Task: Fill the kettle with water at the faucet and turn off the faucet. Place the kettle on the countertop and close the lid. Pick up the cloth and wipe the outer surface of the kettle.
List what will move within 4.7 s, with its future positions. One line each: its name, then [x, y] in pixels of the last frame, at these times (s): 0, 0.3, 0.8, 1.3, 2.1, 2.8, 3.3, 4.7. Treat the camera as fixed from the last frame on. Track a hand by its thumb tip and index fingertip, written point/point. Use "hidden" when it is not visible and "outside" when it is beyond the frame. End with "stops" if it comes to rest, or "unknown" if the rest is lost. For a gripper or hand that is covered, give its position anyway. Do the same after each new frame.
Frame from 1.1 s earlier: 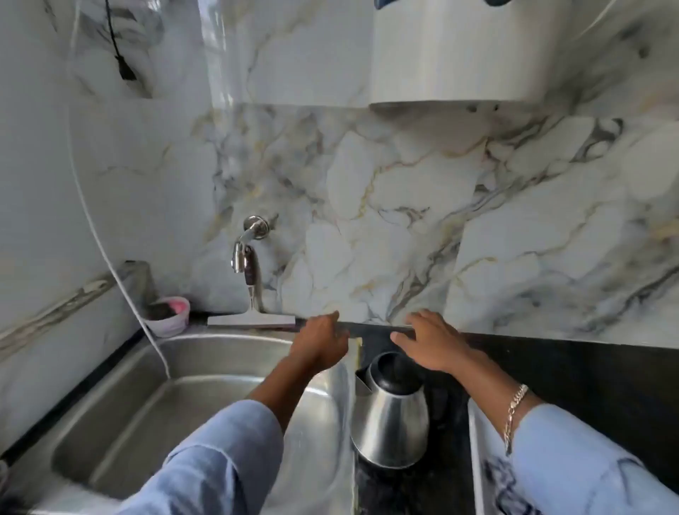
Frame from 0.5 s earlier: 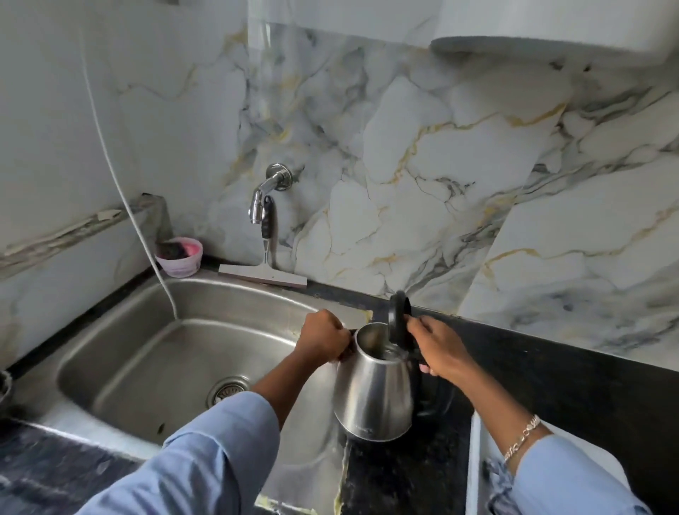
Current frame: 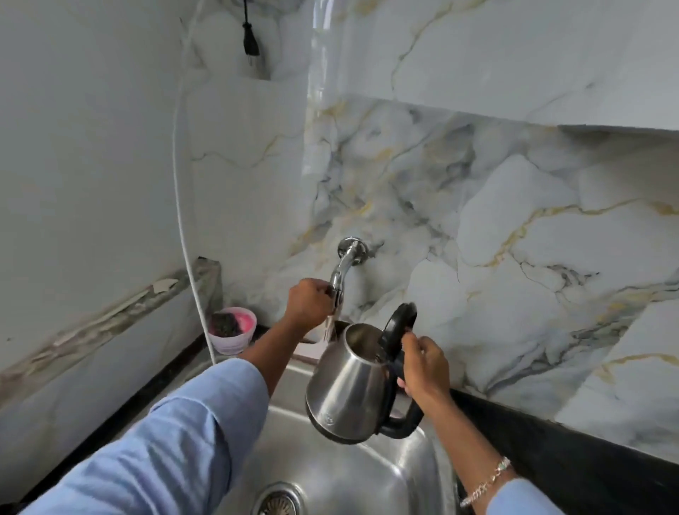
steel kettle with black lid and handle: [353, 389] [329, 361] [330, 357] [356, 392] outside outside outside outside
left hand: [318, 299]/[332, 299] [318, 299]/[326, 294] [323, 296]/[333, 297] [341, 297]/[324, 294] outside/[550, 514] outside outside outside
right hand: [405, 332]/[402, 356] [370, 311]/[373, 337] [376, 314]/[375, 337] [407, 334]/[420, 374] outside outside outside outside

